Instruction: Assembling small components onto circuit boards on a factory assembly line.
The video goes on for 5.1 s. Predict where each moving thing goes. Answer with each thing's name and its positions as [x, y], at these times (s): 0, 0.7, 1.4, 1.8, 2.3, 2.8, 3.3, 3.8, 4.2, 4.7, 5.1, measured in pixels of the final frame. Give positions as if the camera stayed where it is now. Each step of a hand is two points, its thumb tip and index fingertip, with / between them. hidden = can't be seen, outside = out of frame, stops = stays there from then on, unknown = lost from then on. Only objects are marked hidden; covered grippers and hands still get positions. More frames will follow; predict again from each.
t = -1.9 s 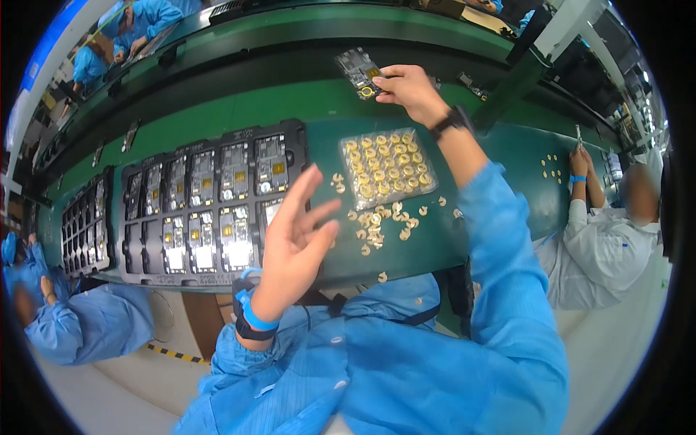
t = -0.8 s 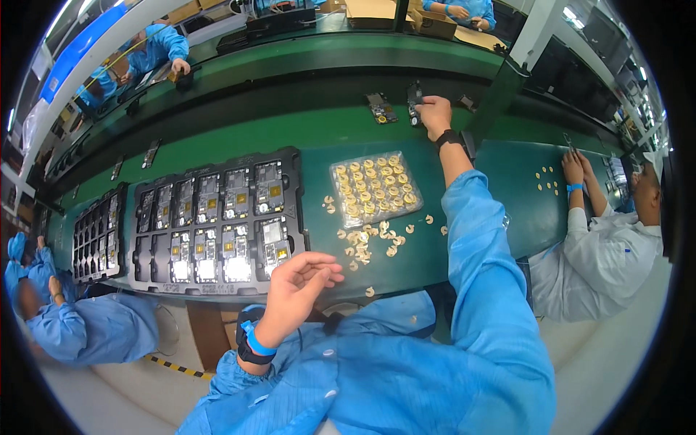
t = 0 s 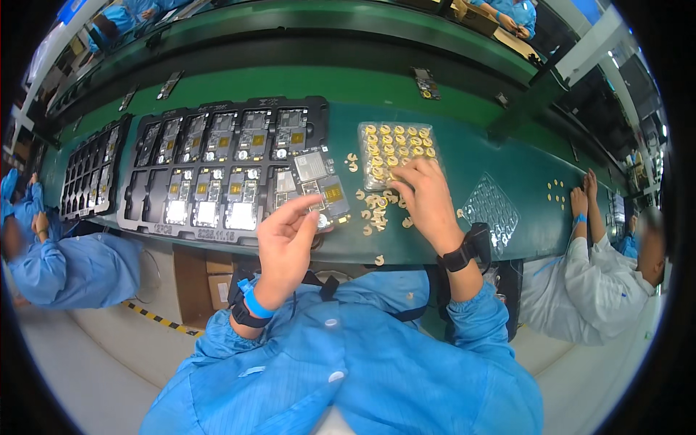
black circuit board: [321, 187] [344, 176] [352, 184] [356, 188] [356, 197] [348, 181] [356, 185] [353, 188] [349, 184] [343, 185] [340, 185]
small yellow ring: hidden [357, 216] [353, 225] [350, 223] [349, 231] [349, 222] [347, 235] [345, 231] [336, 229] [332, 228] [328, 227]
left hand: [317, 217]/[316, 189] [357, 223]/[358, 214] [349, 224]/[349, 223] [356, 233]/[360, 226] [357, 245]/[357, 226] [358, 233]/[352, 214] [359, 239]/[357, 220] [347, 235]/[348, 197] [350, 231]/[330, 179] [349, 235]/[348, 194] [348, 233]/[347, 194]
right hand: [398, 187]/[398, 174] [372, 219]/[369, 211] [370, 229]/[369, 223] [363, 232]/[364, 225] [408, 212]/[408, 208] [386, 228]/[387, 222] [366, 232]/[370, 230] [369, 225]/[369, 224] [367, 224]/[366, 220] [363, 225]/[364, 221] [361, 225]/[362, 223]

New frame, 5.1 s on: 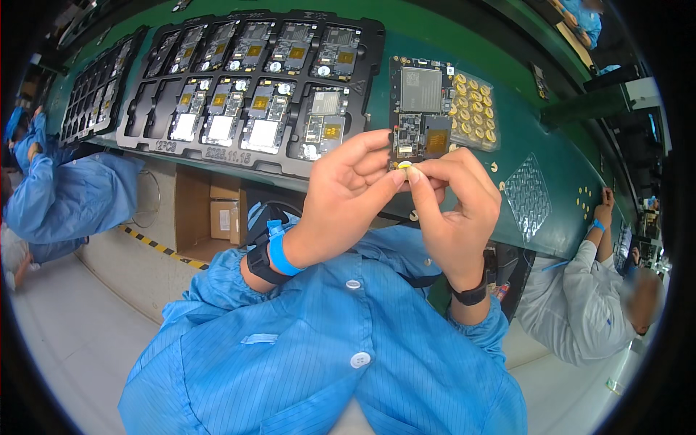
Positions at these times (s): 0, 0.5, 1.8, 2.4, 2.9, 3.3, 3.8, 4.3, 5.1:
black circuit board: [421, 115] [419, 112] [406, 103] [395, 100] [467, 27] [484, 35] [506, 48] stops
black circuit board: outside outside outside outside outside outside outside [364, 89] [393, 143]
small yellow ring: [405, 166] [398, 165] [392, 162] [382, 152] [459, 45] [479, 49] [504, 56] stops
left hand: [401, 178]/[405, 132] [396, 172]/[405, 130] [386, 161]/[383, 116] [382, 154]/[373, 110] [372, 133]/[369, 96] [324, 149]/[332, 135] [299, 151]/[307, 140] [341, 148]/[322, 117] [364, 170]/[371, 169]
right hand: [416, 172]/[420, 170] [410, 177]/[411, 161] [403, 179]/[403, 156] [436, 166]/[442, 132] [475, 38]/[474, 42] [466, 25]/[472, 16] outside [365, 117]/[379, 95] [477, 114]/[479, 110]

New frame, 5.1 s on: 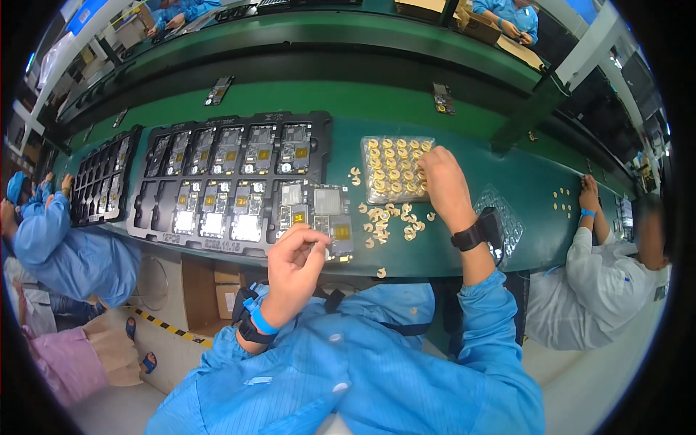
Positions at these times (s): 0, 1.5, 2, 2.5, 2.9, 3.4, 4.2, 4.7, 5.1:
black circuit board: [331, 222] [351, 224] [352, 228] [355, 227] [357, 239] [361, 243] [342, 218] [328, 217] [316, 218]
small yellow ring: hidden [356, 240] [355, 248] [361, 248] [357, 254] [346, 248] [373, 250] [364, 245] [356, 244]
left hand: [324, 245]/[329, 242] [352, 245]/[349, 241] [350, 251]/[349, 246] [358, 255]/[358, 242] [355, 264]/[357, 250] [340, 250]/[350, 247] [330, 246]/[307, 199] [333, 247]/[326, 215] [339, 255]/[330, 224]
right hand: [423, 169]/[425, 165] [364, 246]/[363, 243] [368, 253]/[365, 248] [365, 252]/[369, 247] [370, 252]/[370, 249] [412, 233]/[421, 227] [381, 249]/[376, 249] [369, 250]/[367, 244] [361, 248]/[358, 241]

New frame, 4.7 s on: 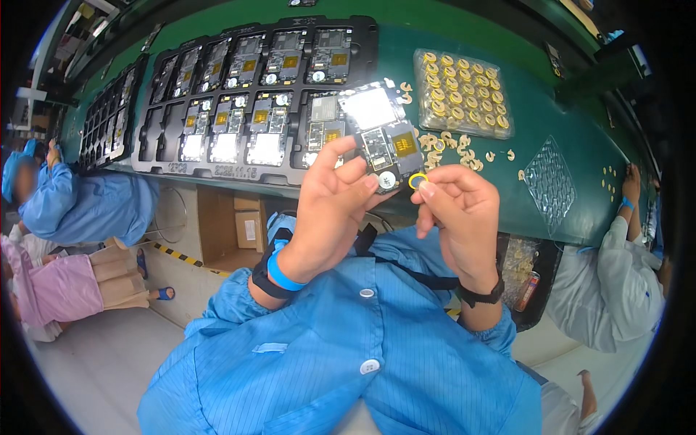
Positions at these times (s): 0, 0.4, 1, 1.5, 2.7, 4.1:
black circuit board: [382, 137] [362, 138] [350, 160] [353, 167] [341, 161] [350, 172]
small yellow ring: [418, 181] [408, 177] [409, 172] [405, 172] [396, 170] [404, 171]
left hand: [377, 178]/[371, 136] [386, 190]/[377, 148] [378, 181]/[382, 159] [388, 184]/[386, 159] [382, 174]/[386, 162] [381, 180]/[378, 155]
right hand: [424, 188]/[421, 180] [414, 184]/[410, 174] [417, 183]/[414, 173] [408, 185]/[408, 179] stops

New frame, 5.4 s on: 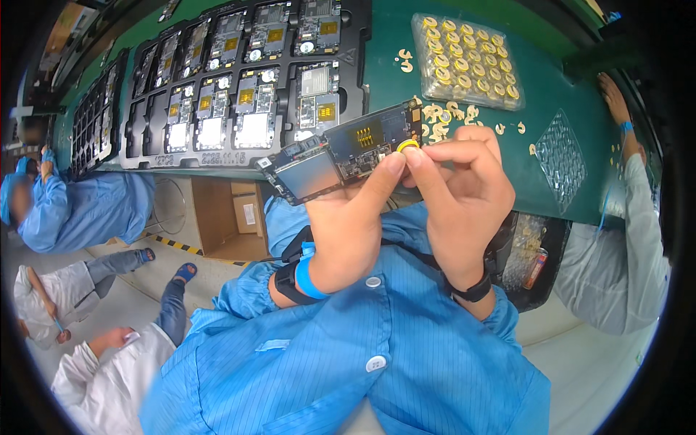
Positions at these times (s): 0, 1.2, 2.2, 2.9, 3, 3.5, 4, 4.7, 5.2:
black circuit board: [343, 151] [348, 146] outside outside stops
black circuit board: hidden hidden outside [360, 80] [364, 97] [377, 129] [428, 115] [402, 105] [413, 121]
small yellow ring: [408, 148] [412, 144] hidden [564, 12] stops
small yellow ring: hidden hidden hidden hidden hidden hidden [456, 160] [422, 148] [431, 156]
left hand: [398, 158]/[388, 135] [393, 158]/[390, 137] [391, 157]/[400, 140] [360, 92]/[328, 54] [368, 111]/[323, 63] [378, 148]/[387, 135] [441, 154]/[447, 144] [411, 146]/[413, 146] [427, 168]/[433, 152]
right hand: [416, 156]/[425, 149] [417, 155]/[418, 144] outside [381, 77]/[390, 45] [410, 119]/[414, 89] [509, 106]/[508, 91] [469, 165]/[464, 140] [438, 169]/[442, 154] [442, 174]/[448, 159]

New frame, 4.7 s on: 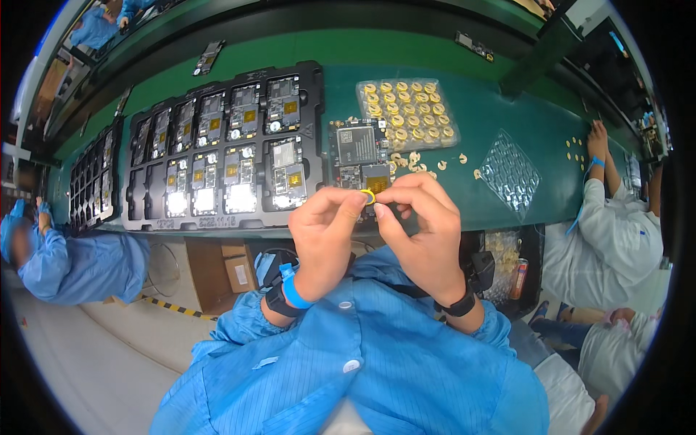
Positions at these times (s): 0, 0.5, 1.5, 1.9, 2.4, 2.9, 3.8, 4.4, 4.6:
black circuit board: [360, 161] [372, 173] [367, 180] [382, 201] [354, 189] [382, 181] stops
small yellow ring: [368, 197] [377, 201] [366, 217] [363, 235] [373, 221] [350, 229] [345, 229] stops
left hand: [360, 197]/[363, 197] [376, 212]/[380, 198] [362, 219]/[368, 200] [343, 234]/[351, 213] [328, 221]/[338, 194] [335, 222]/[345, 175] [327, 223]/[345, 179] [340, 237]/[339, 177] [340, 237]/[341, 177]
right hand: [382, 211]/[383, 199] [387, 214]/[389, 202] [409, 197]/[406, 204] [371, 223]/[367, 228] [380, 220]/[378, 217] [365, 224]/[364, 218] [359, 225]/[364, 216] [360, 225]/[365, 223] [360, 226]/[366, 224]

